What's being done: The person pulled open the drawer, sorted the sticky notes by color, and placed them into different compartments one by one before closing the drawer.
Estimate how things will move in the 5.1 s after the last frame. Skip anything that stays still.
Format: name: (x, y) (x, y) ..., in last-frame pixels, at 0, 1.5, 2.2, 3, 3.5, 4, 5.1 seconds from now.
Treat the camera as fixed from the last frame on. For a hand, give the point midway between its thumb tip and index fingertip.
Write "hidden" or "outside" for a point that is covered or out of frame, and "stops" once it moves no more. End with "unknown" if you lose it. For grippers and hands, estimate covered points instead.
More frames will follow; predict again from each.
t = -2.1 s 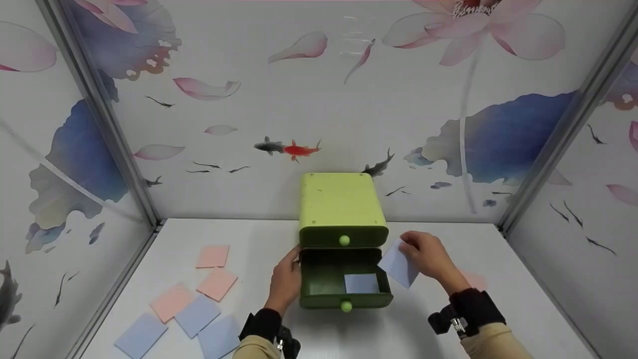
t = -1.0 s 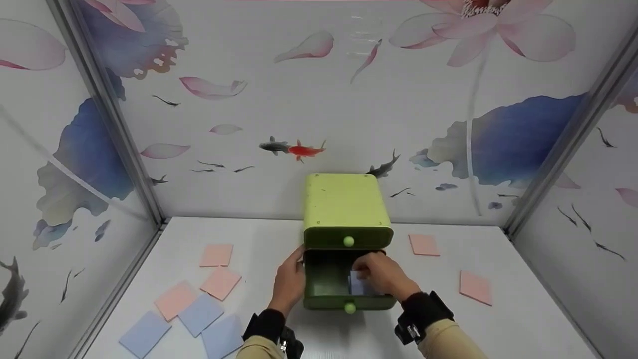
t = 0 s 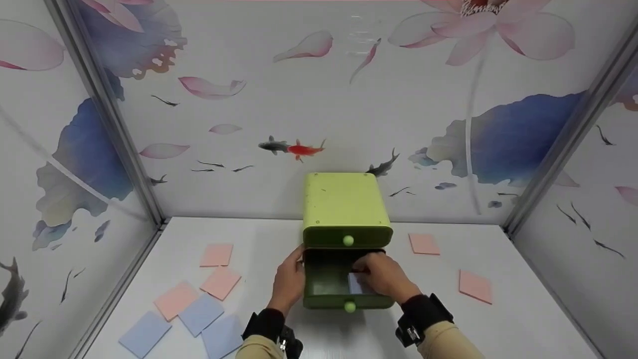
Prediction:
blue sticky note pad: (223, 337) (223, 337) (231, 341) (237, 341) hidden hidden (288, 276)
left hand: (309, 252) (248, 314) (246, 325) (249, 329) unknown
right hand: (361, 272) (390, 229) stops

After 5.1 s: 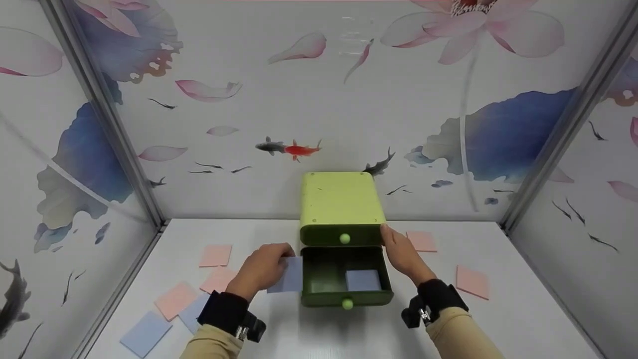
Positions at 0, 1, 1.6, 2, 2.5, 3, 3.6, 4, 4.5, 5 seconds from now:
blue sticky note pad: (285, 274) (332, 276) (335, 281) (336, 281) (334, 281) (329, 283) stops
blue sticky note pad: (193, 314) (193, 314) (193, 314) (193, 314) (193, 314) (193, 314) (193, 314) (193, 314) (206, 313) (218, 312)
left hand: (295, 261) (338, 262) (338, 271) (337, 272) (336, 272) (334, 267) (291, 263) (244, 278) (216, 302) (222, 306)

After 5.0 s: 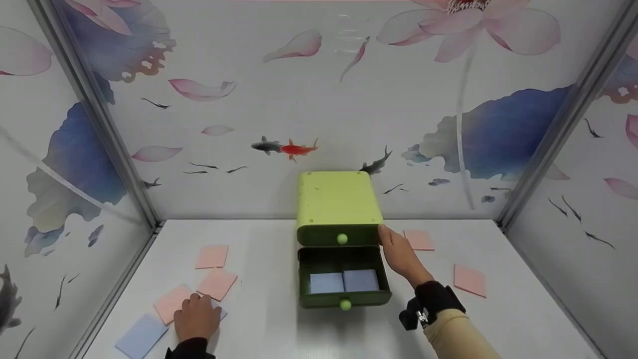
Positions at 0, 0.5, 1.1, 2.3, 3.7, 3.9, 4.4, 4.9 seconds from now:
blue sticky note pad: (214, 315) (222, 326) (226, 329) (230, 321) (294, 267) (308, 263) (327, 271) (333, 279)
left hand: (218, 307) (229, 316) (230, 317) (233, 302) (304, 252) (316, 252) (336, 258) (342, 268)

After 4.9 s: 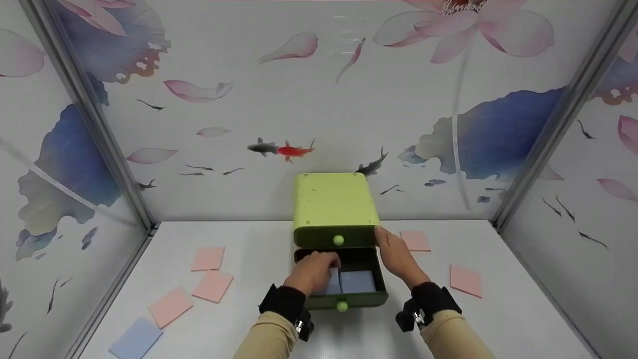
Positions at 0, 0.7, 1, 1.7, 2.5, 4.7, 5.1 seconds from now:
blue sticky note pad: (137, 339) (137, 339) (137, 339) (137, 339) (137, 339) (167, 338) (174, 325)
left hand: (338, 270) (337, 272) (336, 273) (329, 268) (259, 277) (163, 321) (175, 305)

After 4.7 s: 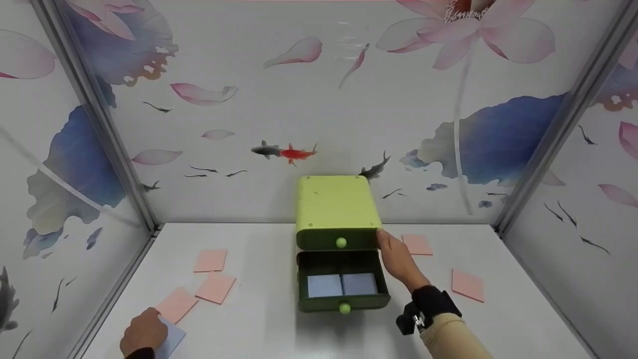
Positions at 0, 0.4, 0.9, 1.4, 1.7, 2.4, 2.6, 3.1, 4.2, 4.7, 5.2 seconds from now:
blue sticky note pad: (169, 338) (177, 325) (210, 295) (247, 279) (267, 274) (318, 272) (327, 274) (331, 281) hidden (323, 277) (323, 277)
left hand: (166, 322) (177, 305) (216, 276) (255, 262) (275, 257) (329, 257) (338, 259) (343, 264) (358, 287) (350, 320) (349, 303)

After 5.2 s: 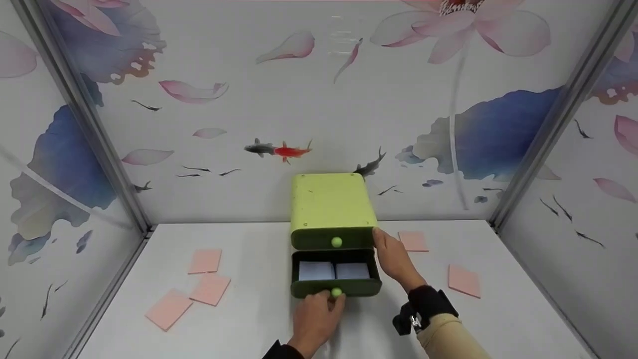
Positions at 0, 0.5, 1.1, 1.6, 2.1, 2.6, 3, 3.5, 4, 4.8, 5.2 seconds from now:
green drawer with round knob: (336, 278) (333, 266) (333, 257) stops
left hand: (345, 302) (342, 281) (339, 272) (325, 284) (337, 285) (335, 282) (336, 284) (335, 284) (335, 283) (339, 286) (340, 297)
right hand: (376, 234) (376, 232) (376, 234) (377, 225) (376, 224) (375, 226) (375, 226) (369, 233) (366, 238) (366, 243) (366, 245)

